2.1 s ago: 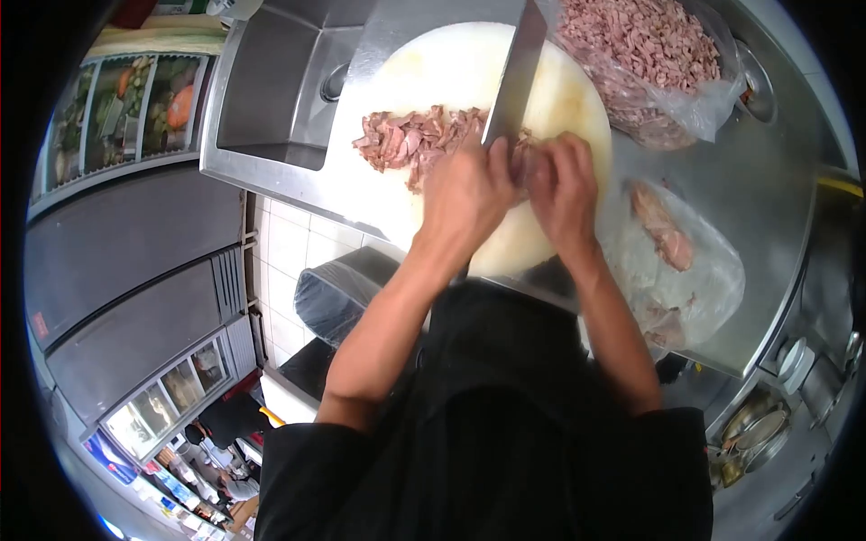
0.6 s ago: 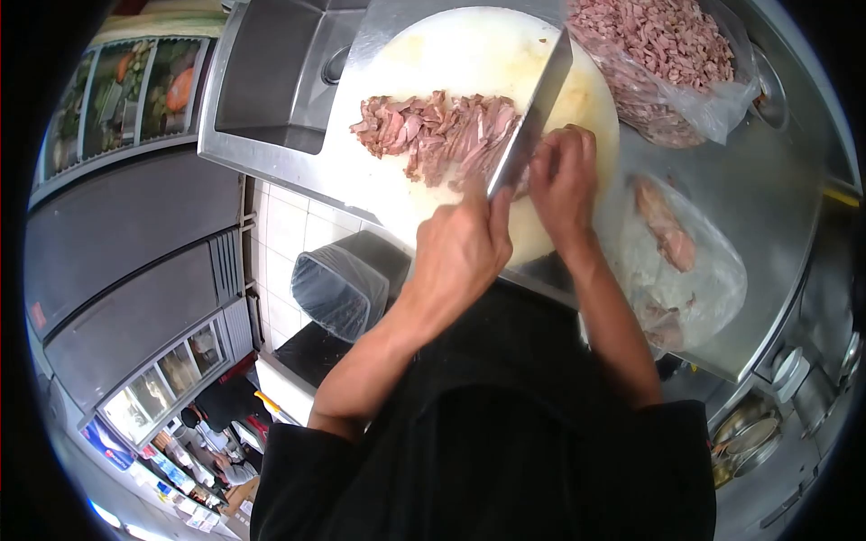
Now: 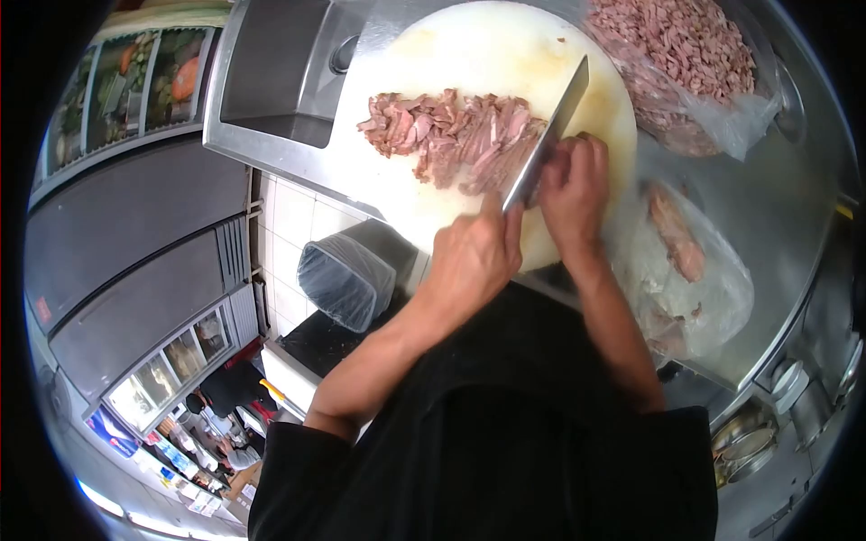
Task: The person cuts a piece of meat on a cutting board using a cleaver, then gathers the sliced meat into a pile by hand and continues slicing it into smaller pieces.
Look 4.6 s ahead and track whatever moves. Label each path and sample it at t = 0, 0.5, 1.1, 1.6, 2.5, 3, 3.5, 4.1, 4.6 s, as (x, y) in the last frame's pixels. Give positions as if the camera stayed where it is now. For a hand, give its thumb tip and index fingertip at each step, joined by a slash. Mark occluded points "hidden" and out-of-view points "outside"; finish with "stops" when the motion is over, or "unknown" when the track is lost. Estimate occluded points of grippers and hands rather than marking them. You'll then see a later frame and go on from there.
steel cleaver: (548, 135) (576, 64) (317, 163) (305, 195) (331, 199) (490, 201) (515, 197) (548, 146) (551, 81)
small chunk of meat: (540, 187) (523, 202) (501, 224) (501, 224) (521, 224) (538, 195) (546, 190) (549, 185) (535, 206)
left hand: (514, 214)/(492, 222) (560, 126)/(542, 140) (320, 209)/(342, 234) (308, 237)/(331, 254) (326, 250)/(343, 262) (461, 270)/(435, 293) (475, 271)/(450, 288) (516, 211)/(496, 218) (531, 148)/(507, 159)
right hand: (561, 159)/(564, 147) (545, 175)/(544, 162) (525, 169)/(519, 141) (420, 158)/(476, 104) (535, 224)/(538, 191) (549, 194)/(553, 170) (549, 193)/(552, 168) (547, 192)/(554, 169) (544, 204)/(546, 187)

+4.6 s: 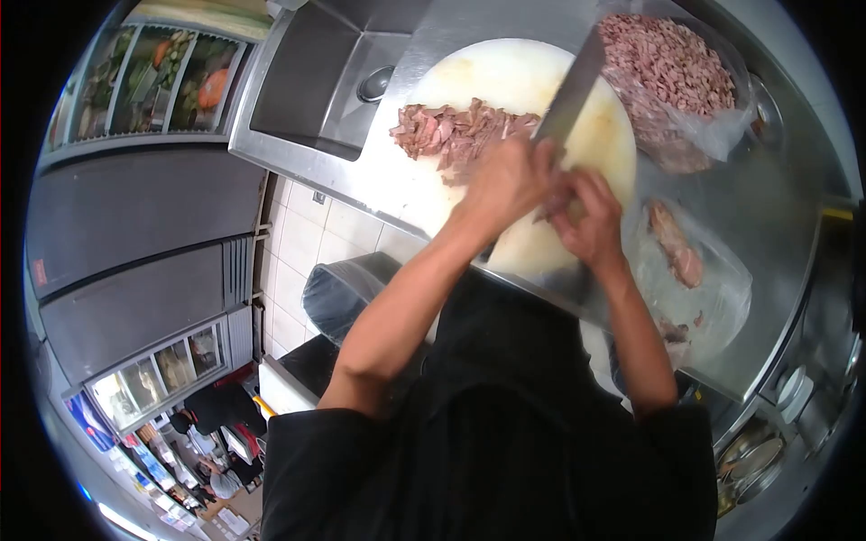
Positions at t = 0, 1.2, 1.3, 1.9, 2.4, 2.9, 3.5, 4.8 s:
steel cleaver: (568, 97) (574, 147) (587, 124) (581, 109) (556, 139) (545, 170) (564, 138) (549, 170)
small chunk of meat: (556, 197) (572, 181) (571, 182) (563, 187) (556, 191) (558, 185) stops
left hand: (553, 148)/(532, 161) (548, 200)/(529, 209) (560, 177)/(541, 183) (564, 157)/(545, 166) (528, 198)/(512, 208) (518, 227)/(495, 243) (536, 191)/(515, 205) (519, 227)/(496, 242)
right hand: (561, 204)/(563, 188) (570, 191)/(574, 174) (575, 178)/(576, 162) (566, 184)/(570, 170) (563, 195)/(566, 176) (561, 188)/(565, 176) stops

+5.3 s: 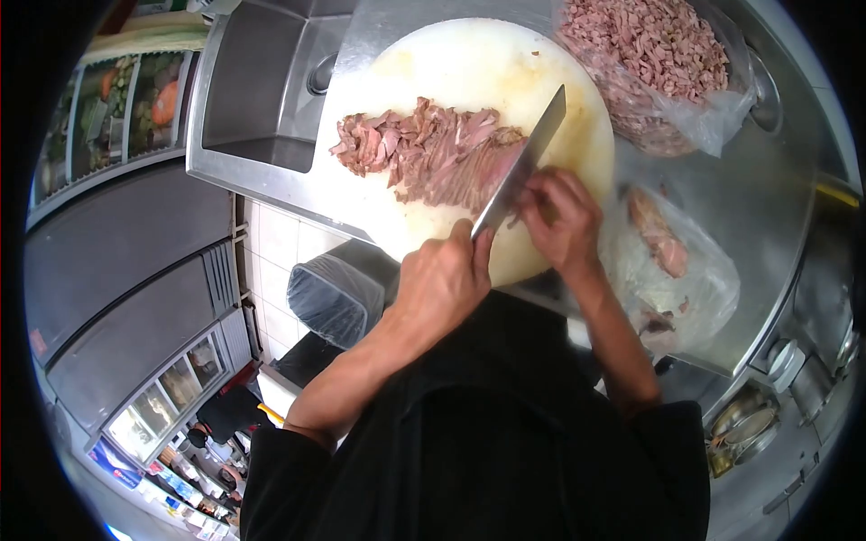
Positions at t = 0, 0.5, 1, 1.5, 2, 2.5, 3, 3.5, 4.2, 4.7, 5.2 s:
steel cleaver: (521, 165) (534, 147) (542, 104) (521, 85) (493, 160) (502, 173) (515, 141) (416, 120) (324, 182) (315, 190) (302, 210)
pile of sliced meat: (430, 153) (430, 153) (430, 153) (430, 153) (430, 153) (430, 153) (430, 153) (430, 153) (419, 149) (424, 154) (410, 166)
left hand: (489, 234)/(465, 247) (504, 214)/(481, 226) (521, 169)/(503, 166) (514, 130)/(502, 146) (474, 229)/(460, 246) (481, 243)/(465, 259) (503, 211)/(488, 223) (408, 202)/(407, 200) (331, 235)/(326, 244) (316, 241)/(319, 251) (302, 256)/(310, 270)
right hand: (529, 192)/(534, 184) (530, 191)/(535, 182) (536, 183)/(541, 172) (535, 200)/(534, 186) (523, 195)/(525, 184) (525, 195)/(527, 182) (527, 199)/(528, 186) (521, 195)/(526, 175) (409, 188)/(426, 112) (445, 180)/(487, 109) (329, 179)/(337, 116)

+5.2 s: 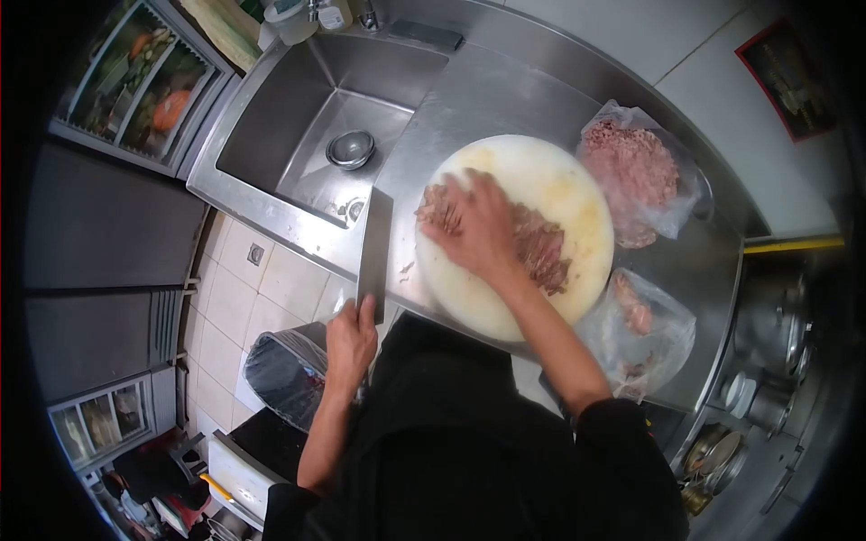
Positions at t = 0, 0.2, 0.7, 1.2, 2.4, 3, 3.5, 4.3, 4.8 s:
steel cleaver: (374, 254) (362, 271) (350, 281) (403, 257) (420, 196) (438, 201) (458, 176) (510, 143) (497, 157)
pile of sliced meat: (498, 234) (505, 234) (525, 242) (528, 236) (536, 233) (512, 235) (530, 236) stops
left hand: (367, 299)/(362, 317) (358, 311)/(355, 327) (349, 320)/(354, 339) (399, 301)/(395, 317) (398, 231)/(386, 244) (405, 242)/(388, 252) (420, 201)/(399, 210) (477, 170)/(458, 178) (467, 187)/(447, 195)
right hand: (429, 229)/(452, 179) (422, 218)/(426, 193) (461, 219)/(470, 199) (536, 244)/(554, 214) (461, 204)/(473, 177) (540, 235)/(548, 225) (471, 203)/(472, 193) (472, 206)/(474, 195) (474, 208)/(476, 199)

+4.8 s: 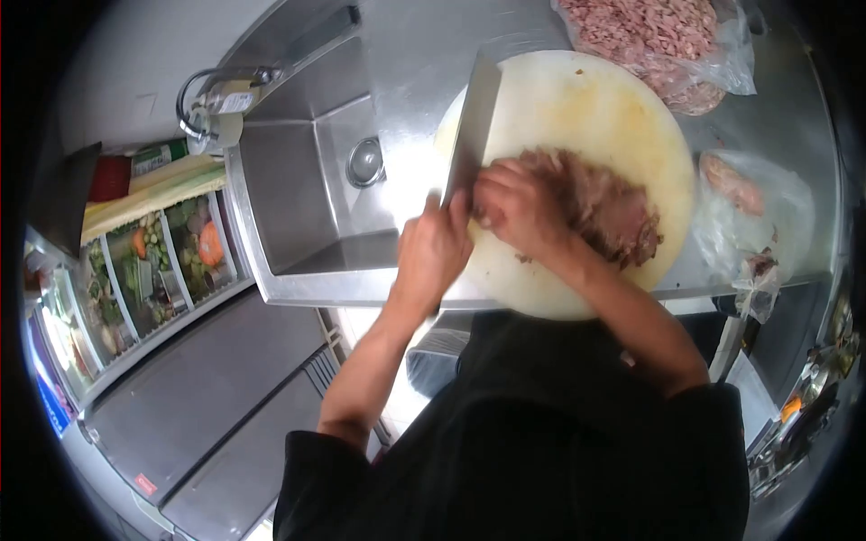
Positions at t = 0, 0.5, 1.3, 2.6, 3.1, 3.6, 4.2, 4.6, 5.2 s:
steel cleaver: (471, 130) (473, 141) (481, 104) (484, 158) (489, 130) (498, 103) (502, 112) (509, 108) (514, 96)
pile of sliced meat: (576, 206) (576, 204) (578, 206) (583, 207) (583, 206) (588, 205) stops
left hand: (460, 197)/(448, 215) (462, 206)/(448, 227) (471, 175)/(457, 200) (474, 233)/(457, 254) (482, 199)/(466, 226) (498, 169)/(476, 189) (493, 179)/(477, 204) (505, 176)/(488, 193) (508, 162)/(491, 183)
right hand: (488, 203)/(483, 194) (486, 203)/(482, 191) (498, 199)/(493, 190) (509, 203)/(507, 191) (512, 204)/(510, 191) (516, 207)/(509, 188) (520, 205)/(517, 188) (517, 208)/(514, 192) (519, 213)/(518, 191)

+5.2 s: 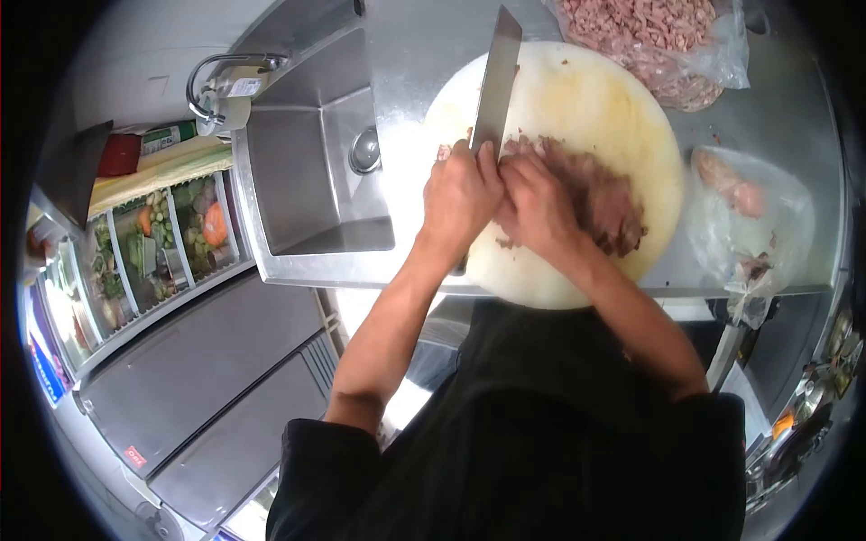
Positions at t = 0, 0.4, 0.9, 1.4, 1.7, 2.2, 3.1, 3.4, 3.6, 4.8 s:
steel cleaver: (495, 84) (491, 145) (487, 94) (485, 140) (480, 149) (485, 119) (500, 144) (495, 133) (498, 159) (509, 109)
pile of sliced meat: (575, 192) (567, 189) (554, 198) (550, 193) (540, 190) (553, 199) (572, 196) stops
left hand: (487, 146)/(472, 167) (484, 216)/(473, 225) (492, 162)/(475, 165) (487, 212)/(470, 219) (486, 215)/(473, 208) (476, 190)/(462, 213) (494, 213)/(481, 228) (485, 205)/(471, 226) (492, 229)/(478, 247) (509, 176)/(496, 188)
right hand: (500, 198)/(498, 176) (512, 191)/(504, 176) (514, 191)/(503, 170) (515, 187)/(502, 163) (522, 183)/(512, 154) (523, 179)/(519, 159) (519, 194)/(518, 181) (525, 195)/(519, 182) stops

